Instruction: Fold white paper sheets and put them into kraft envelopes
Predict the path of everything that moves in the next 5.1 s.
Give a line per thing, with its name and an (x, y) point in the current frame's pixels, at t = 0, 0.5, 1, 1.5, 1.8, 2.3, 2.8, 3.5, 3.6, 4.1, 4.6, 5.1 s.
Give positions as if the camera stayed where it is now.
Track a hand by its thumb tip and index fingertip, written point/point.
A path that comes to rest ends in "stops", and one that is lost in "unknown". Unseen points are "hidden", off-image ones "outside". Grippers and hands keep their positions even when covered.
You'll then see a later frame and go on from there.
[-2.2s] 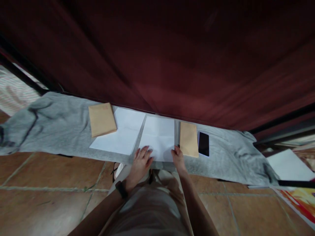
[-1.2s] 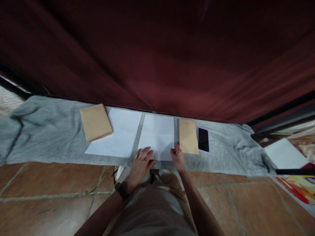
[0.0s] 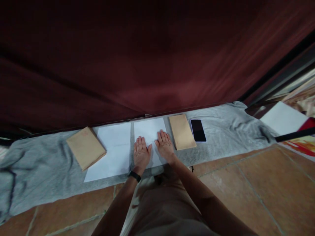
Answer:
left hand: (150, 146)/(142, 138) (148, 147)/(143, 139) (149, 147)/(143, 139) (149, 143)/(145, 135) (151, 131)/(147, 125) (143, 133)/(140, 126) (149, 157)/(145, 147) (147, 163)/(142, 153) (147, 164)/(142, 153) (150, 165)/(148, 154) (150, 170)/(148, 159) (150, 167)/(155, 157)
right hand: (156, 142)/(158, 133) (146, 138)/(145, 133) (153, 125)/(154, 117) (153, 146)/(152, 138) (152, 146)/(152, 138) (153, 145)/(154, 136) (154, 145)/(155, 136) (161, 156)/(163, 146) (164, 159)/(166, 148) (161, 167)/(160, 155) (164, 169)/(165, 156) (165, 168)/(165, 157)

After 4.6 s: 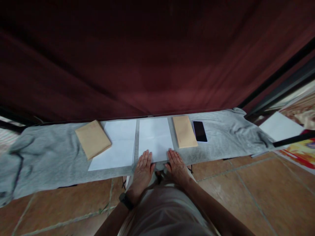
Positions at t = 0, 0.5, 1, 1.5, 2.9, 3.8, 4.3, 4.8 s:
white paper sheet: (155, 138) (155, 138) (154, 146) (155, 148) (156, 143) (155, 148) (154, 147) (154, 144)
left hand: (153, 165)/(152, 153) (152, 161)/(158, 152) (149, 171)/(157, 163) (139, 168)/(144, 166) (140, 145)/(138, 150) (140, 165)/(141, 162) (144, 165)/(148, 160) (142, 153)/(142, 156)
right hand: (167, 164)/(168, 152) (167, 163)/(167, 153) (176, 163)/(166, 159) (175, 164)/(167, 162) (171, 144)/(171, 149) (173, 160)/(170, 160) (169, 153)/(169, 156) (171, 149)/(171, 152)

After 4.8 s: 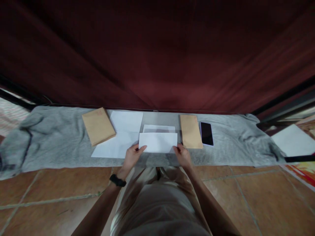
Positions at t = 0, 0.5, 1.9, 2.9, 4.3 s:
left hand: (145, 147)/(145, 150) (146, 139)/(143, 145) (147, 134)/(141, 135) (159, 138)/(158, 130) (156, 136)/(154, 128)
right hand: (174, 147)/(174, 150) (174, 144)/(174, 145) (166, 143)/(168, 136) (162, 145)/(163, 137) (161, 138)/(163, 131)

